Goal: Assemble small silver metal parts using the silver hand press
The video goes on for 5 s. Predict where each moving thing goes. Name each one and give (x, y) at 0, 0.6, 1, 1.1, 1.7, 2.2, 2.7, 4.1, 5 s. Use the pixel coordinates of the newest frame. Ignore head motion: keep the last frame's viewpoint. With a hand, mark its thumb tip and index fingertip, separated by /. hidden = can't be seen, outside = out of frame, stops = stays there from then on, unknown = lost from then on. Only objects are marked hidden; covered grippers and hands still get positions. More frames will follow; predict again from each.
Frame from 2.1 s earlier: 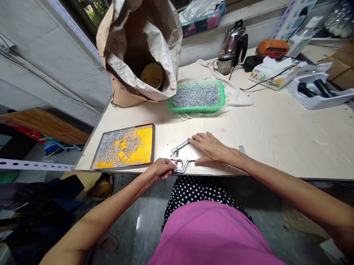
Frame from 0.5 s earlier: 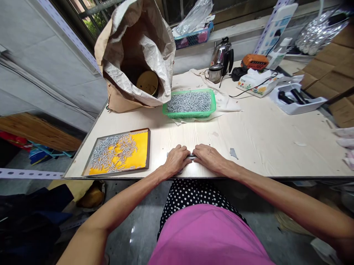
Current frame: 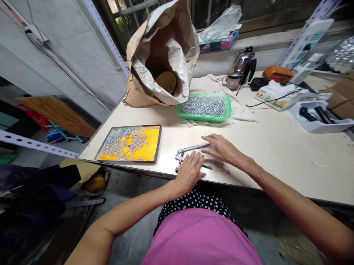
silver hand press pliers: (186, 156) (184, 159) (182, 156) (183, 153) (186, 153) (186, 149) (188, 159) stops
small silver metal pin: hidden hidden hidden hidden hidden (171, 148) (180, 164) stops
left hand: (204, 173)/(204, 157) (183, 186)/(185, 184) (142, 146)/(143, 147) (144, 145)/(144, 146) (142, 142)/(144, 143) (170, 147)/(171, 148) (180, 162)/(179, 163) (182, 167)/(179, 171) (182, 168)/(180, 171)
right hand: (201, 151)/(198, 140) (179, 170)/(179, 171) (177, 157)/(177, 161) (179, 153)/(178, 157) (186, 127)/(182, 127) (192, 150)/(193, 148) (198, 161)/(197, 162) (198, 146)/(195, 147) (198, 164)/(193, 144)

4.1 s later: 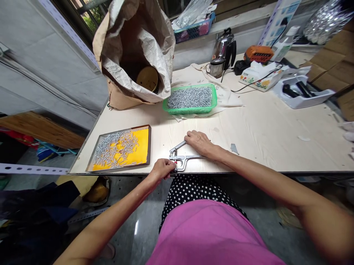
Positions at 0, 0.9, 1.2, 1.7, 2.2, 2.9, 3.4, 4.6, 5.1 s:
silver hand press pliers: (182, 158) (182, 157) (182, 156) (184, 155) (192, 151) (192, 150) (179, 156) (172, 153) (175, 155)
small silver metal pin: (175, 165) (175, 165) (175, 165) hidden hidden hidden hidden (167, 103) hidden
left hand: (175, 165)/(174, 169) (176, 165)/(174, 169) (176, 165)/(174, 169) (183, 163)/(181, 157) (191, 158)/(191, 144) (192, 154)/(190, 149) (209, 173)/(206, 158) (189, 165)/(188, 157) (134, 151)/(134, 152)
right hand: (188, 141)/(186, 142) (191, 159)/(184, 140) (192, 158)/(186, 142) (192, 158)/(186, 144) (197, 159)/(192, 143) (195, 153)/(196, 148) (192, 141)/(193, 140) (167, 105)/(168, 105) (182, 143)/(179, 140)

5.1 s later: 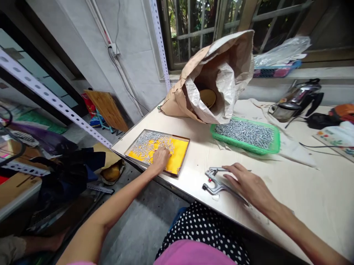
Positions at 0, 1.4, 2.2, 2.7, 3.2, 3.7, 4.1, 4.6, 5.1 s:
silver hand press pliers: (218, 183) (217, 183) (215, 186) (215, 187) (216, 186) (228, 186) (230, 185) (228, 182) (212, 180)
left hand: (169, 154)/(169, 155) (208, 185)/(204, 188) (207, 191)/(200, 193) (208, 192)/(200, 193) (210, 186)/(205, 187) (225, 193)/(232, 180) (229, 191)/(228, 181) (227, 186)/(226, 178) (248, 222)/(245, 199)
right hand: (227, 173)/(223, 167) (230, 188)/(228, 192) (226, 199)/(224, 169) (225, 195)/(227, 175) (226, 194)/(228, 180) (233, 200)/(234, 181) (235, 193)/(236, 184) (233, 187)/(233, 180) (234, 170)/(234, 170)

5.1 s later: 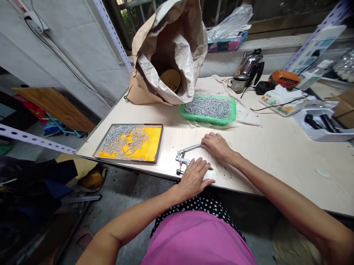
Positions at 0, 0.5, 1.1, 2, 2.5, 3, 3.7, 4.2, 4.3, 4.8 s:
silver hand press pliers: (186, 159) (185, 163) (187, 164) (189, 160) (191, 160) (190, 163) (189, 163) (190, 162) (193, 161) (201, 159)
small silver metal pin: hidden hidden hidden (176, 157) (180, 165) (180, 168) (180, 169) hidden hidden hidden
left hand: (215, 183)/(212, 167) (216, 188)/(211, 166) (170, 150)/(171, 150) (174, 156)/(174, 158) (182, 165)/(179, 167) (183, 169)/(178, 173) (182, 169)/(177, 173) (185, 167)/(182, 167) (192, 169)/(191, 161) (201, 168)/(199, 155)
right hand: (203, 145)/(203, 145) (180, 168)/(181, 169) (189, 112)/(190, 113) (200, 163)/(201, 165) (204, 163)/(201, 167) (201, 165)/(200, 167) (200, 169)/(199, 148) (201, 166)/(202, 156) (201, 167)/(202, 156) (205, 168)/(203, 158)

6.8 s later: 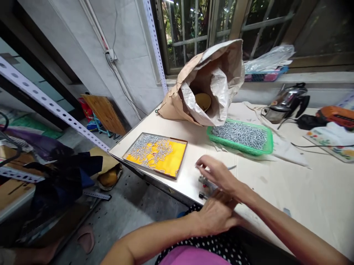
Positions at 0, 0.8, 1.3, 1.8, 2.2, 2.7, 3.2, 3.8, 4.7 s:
small silver metal pin: hidden hidden (180, 155) (201, 181) (206, 185) (206, 187) (206, 188) (206, 191) (205, 193)
left hand: (243, 222)/(243, 201) (170, 153)/(170, 154) (180, 156)/(180, 157) (199, 184)/(200, 184) (208, 186)/(203, 184) (209, 188)/(203, 190) (210, 190)/(202, 191) (212, 195)/(201, 194) (211, 195)/(199, 195)
right hand: (201, 166)/(199, 167) (223, 183)/(220, 184) (225, 190)/(222, 190) (225, 190)/(225, 192) (226, 190)/(226, 191) (227, 189)/(226, 192) (227, 190)/(226, 192) (227, 197)/(227, 171) (225, 196)/(223, 173)

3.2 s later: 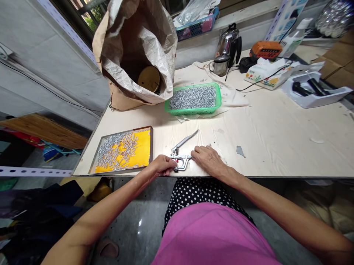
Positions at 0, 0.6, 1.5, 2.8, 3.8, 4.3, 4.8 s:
silver hand press pliers: (183, 157) (183, 159) (182, 160) (195, 155) (179, 160) (176, 163) (176, 163)
small silver metal pin: (176, 164) (177, 166) (176, 168) hidden hidden (162, 146) hidden
left hand: (180, 164)/(174, 168) (182, 167)/(174, 171) (182, 168)/(172, 173) (197, 159)/(195, 157) (211, 176)/(207, 161) (157, 165)/(160, 165) (134, 147)/(136, 150)
right hand: (194, 156)/(194, 158) (196, 162)/(189, 140) (195, 161)/(189, 143) (200, 158)/(202, 157) (180, 155)/(180, 155) (165, 146)/(164, 147) (184, 128)/(183, 125)

